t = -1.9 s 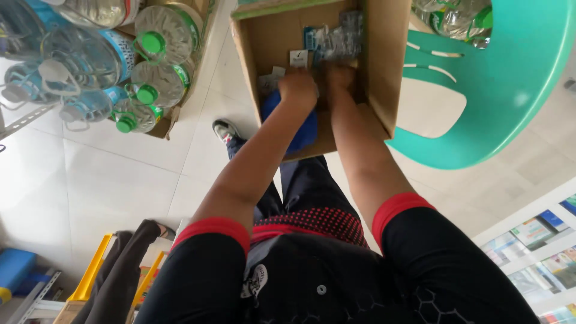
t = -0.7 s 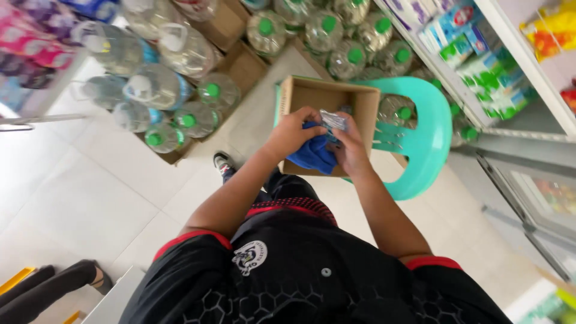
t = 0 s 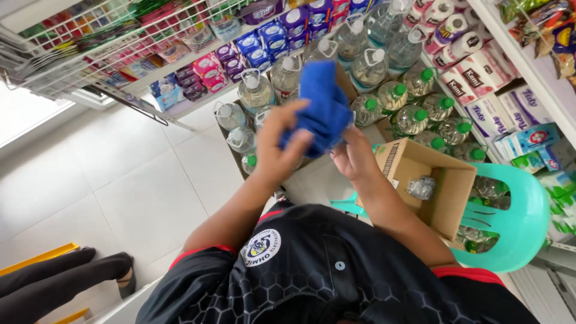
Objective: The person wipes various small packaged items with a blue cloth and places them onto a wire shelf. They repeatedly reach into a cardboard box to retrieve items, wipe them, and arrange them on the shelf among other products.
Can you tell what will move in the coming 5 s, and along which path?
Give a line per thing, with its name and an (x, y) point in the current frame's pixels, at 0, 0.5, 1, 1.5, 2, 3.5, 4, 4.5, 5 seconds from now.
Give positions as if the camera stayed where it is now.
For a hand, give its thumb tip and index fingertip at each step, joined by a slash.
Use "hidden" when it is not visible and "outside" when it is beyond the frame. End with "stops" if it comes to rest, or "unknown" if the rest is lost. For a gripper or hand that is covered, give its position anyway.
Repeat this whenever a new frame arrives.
blue cloth: (320, 108) (292, 117) (281, 129) (293, 91) (301, 119) (239, 147) (243, 151) (244, 143) (257, 90)
small clear packet with teal label: hidden hidden (304, 97) (315, 86) (324, 77) outside hidden hidden hidden
small clear packet with teal label: hidden hidden (279, 108) hidden hidden (239, 105) (245, 112) (246, 100) (275, 107)
left hand: (304, 132)/(296, 115) (312, 136)/(304, 97) (284, 120)/(280, 93) (293, 127)/(294, 84) (300, 144)/(310, 137) (229, 117)/(232, 115) (234, 124)/(236, 120) (232, 113)/(235, 109) (250, 115)/(235, 76)
right hand: (343, 125)/(336, 114) (309, 125)/(299, 115) (292, 101)/(290, 83) (313, 82)/(302, 66) (322, 84)/(309, 63) outside (229, 5)/(235, 7) (245, 54)/(223, 61) (295, 95)/(274, 76)

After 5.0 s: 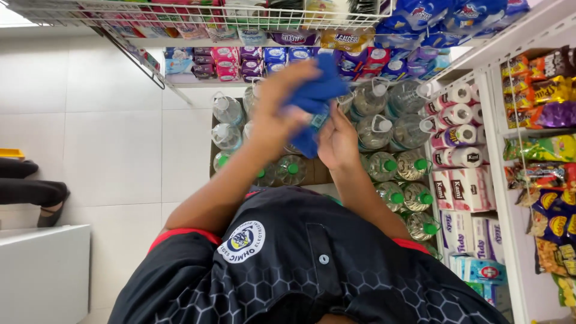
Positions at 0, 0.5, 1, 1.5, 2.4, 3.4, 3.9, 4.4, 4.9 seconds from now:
blue cloth: (317, 99) (329, 106) (365, 123) (330, 160) (304, 110) (273, 106) (319, 133) (330, 179) (356, 232)
small clear packet with teal label: (318, 120) (327, 130) (346, 130) (363, 130) (334, 91) outside hidden hidden hidden
left hand: (301, 118)/(302, 78) (316, 95)/(329, 86) (359, 146)/(366, 116) (328, 175)/(339, 154) (306, 107)/(303, 89) (273, 103)/(268, 97) (319, 131)/(318, 120) (334, 178)/(338, 167) (359, 234)/(363, 223)
right hand: (341, 118)/(330, 93) (351, 121)/(332, 111) (372, 123)/(358, 101) (367, 108)/(361, 111) (345, 90)/(342, 84) (318, 4)/outside (382, 168)/(390, 158) (367, 246)/(374, 244) (375, 322)/(386, 320)

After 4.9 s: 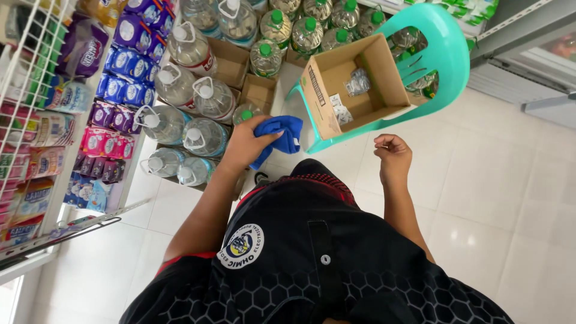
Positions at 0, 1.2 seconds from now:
blue cloth: (278, 136) (437, 70)
left hand: (280, 135)/(275, 122) (429, 82)/(450, 21)
right hand: (375, 151)/(377, 141) (519, 7)/outside

